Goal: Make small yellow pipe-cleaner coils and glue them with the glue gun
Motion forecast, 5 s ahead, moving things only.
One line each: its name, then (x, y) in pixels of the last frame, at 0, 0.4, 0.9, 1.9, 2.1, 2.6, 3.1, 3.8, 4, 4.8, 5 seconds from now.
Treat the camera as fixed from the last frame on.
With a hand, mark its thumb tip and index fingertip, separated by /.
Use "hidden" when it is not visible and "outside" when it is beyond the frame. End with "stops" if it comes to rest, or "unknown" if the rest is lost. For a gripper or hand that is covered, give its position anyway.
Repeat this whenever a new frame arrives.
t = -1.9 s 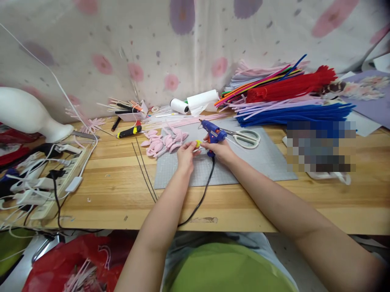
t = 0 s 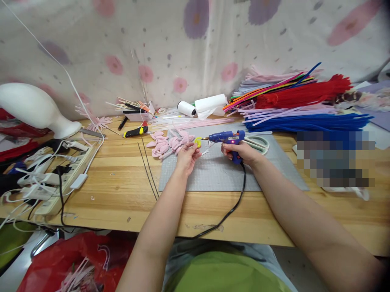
blue hot glue gun: (228, 139) (225, 134) (225, 133) (224, 132) (230, 130) (237, 138) (234, 140) stops
yellow pipe-cleaner coil: (198, 143) (209, 148) (207, 148) (217, 157) (208, 149) stops
left hand: (198, 143)/(194, 144) (210, 149)/(205, 149) (209, 148)/(203, 148) (219, 158)/(215, 152) (211, 151)/(206, 144) (206, 149)/(201, 140) stops
right hand: (223, 145)/(227, 151) (212, 146)/(216, 139) (213, 148)/(215, 138) (210, 141)/(214, 138) (219, 135)/(220, 135) (233, 146)/(234, 150) (228, 148)/(231, 151) stops

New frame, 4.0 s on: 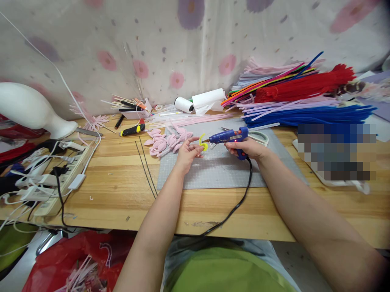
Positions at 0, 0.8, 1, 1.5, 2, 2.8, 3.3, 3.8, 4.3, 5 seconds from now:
blue hot glue gun: (232, 137) (232, 136) (231, 136) (232, 136) (231, 138) (230, 138) (235, 134) (224, 124) stops
yellow pipe-cleaner coil: (203, 144) (204, 145) (204, 144) (205, 146) (204, 145) (204, 145) (203, 144) (195, 142) (202, 145) (203, 147)
left hand: (205, 147)/(198, 139) (206, 148)/(200, 140) (205, 147)/(200, 139) (205, 148)/(200, 139) (205, 147)/(200, 139) (205, 147)/(200, 140) (203, 147)/(198, 138) (198, 143)/(188, 139) (204, 147)/(195, 141) (206, 148)/(195, 143)
right hand: (225, 145)/(230, 148) (226, 144)/(229, 147) (226, 145)/(229, 148) (226, 145)/(229, 147) (226, 147)/(230, 150) (225, 147)/(230, 150) (230, 143)/(231, 147) (215, 130)/(221, 133) (220, 136)/(225, 136) (208, 142)/(210, 146)

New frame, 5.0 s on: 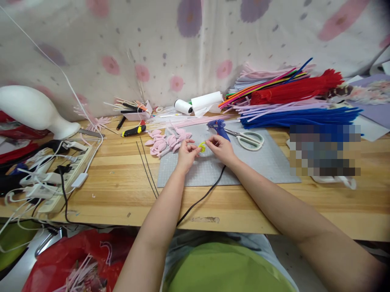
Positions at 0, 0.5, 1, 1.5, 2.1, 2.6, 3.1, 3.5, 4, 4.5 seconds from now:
right hand: (206, 141)/(208, 146) (202, 144)/(205, 148) (200, 145)/(202, 147) (201, 145)/(202, 147) (208, 145)/(205, 145) (205, 146)/(204, 148) (204, 148)/(204, 149) (202, 150)/(203, 151) (202, 145)/(205, 148) (202, 146)/(203, 147)

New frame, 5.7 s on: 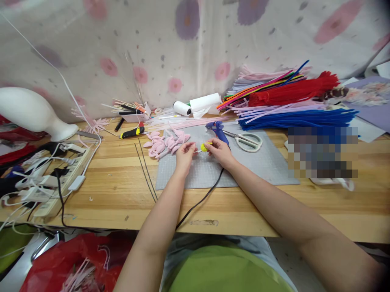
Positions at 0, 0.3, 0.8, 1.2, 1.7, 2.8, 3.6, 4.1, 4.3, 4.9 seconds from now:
left hand: (198, 144)/(195, 144) (202, 146)/(198, 145) (201, 146)/(195, 145) (198, 145)/(194, 144) (203, 147)/(194, 146) (198, 144)/(196, 148) (197, 144)/(196, 147) (199, 147)/(199, 149) (203, 148)/(202, 151) (200, 149)/(200, 152)
right hand: (204, 144)/(205, 146) (202, 145)/(205, 147) (203, 146)/(205, 148) (203, 145)/(205, 146) (203, 146)/(203, 148) (201, 148)/(203, 151) (200, 152)/(201, 154) (204, 146)/(204, 148) stops

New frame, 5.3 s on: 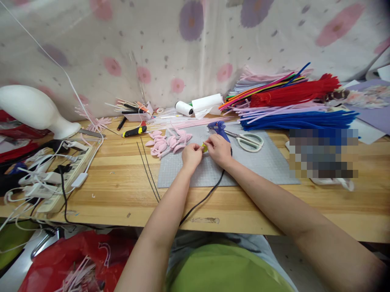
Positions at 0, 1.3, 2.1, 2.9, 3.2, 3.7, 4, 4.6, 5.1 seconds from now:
blue hot glue gun: (220, 128) (219, 128) (220, 140) (213, 143) stops
yellow pipe-cleaner coil: (204, 148) (193, 141) stops
left hand: (204, 147)/(202, 150) (194, 140)/(194, 142) (191, 140)/(191, 141) stops
right hand: (205, 142)/(207, 145) (212, 137)/(225, 142) (216, 145)/(219, 150) (208, 147)/(210, 147) stops

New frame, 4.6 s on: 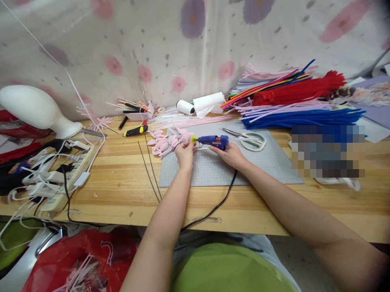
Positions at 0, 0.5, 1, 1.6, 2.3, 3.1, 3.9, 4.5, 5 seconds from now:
blue hot glue gun: (216, 142) (215, 142) (218, 140) (217, 141) (217, 125) (216, 129) stops
yellow pipe-cleaner coil: (194, 140) (193, 139) (193, 139) (194, 139) (195, 141) (200, 144) (198, 144) (201, 143) (200, 146)
left hand: (194, 140)/(193, 142) (193, 140)/(193, 142) (193, 140)/(193, 142) (193, 141)/(192, 143) (195, 141)/(193, 143) (199, 144)/(197, 146) (197, 143)/(195, 147) (202, 145)/(200, 145) (202, 143)/(200, 147)
right hand: (210, 147)/(211, 146) (210, 147)/(211, 146) (212, 146)/(214, 150) (212, 147)/(214, 150) (211, 130)/(216, 132) (202, 140)/(201, 138) (201, 142)/(204, 145) stops

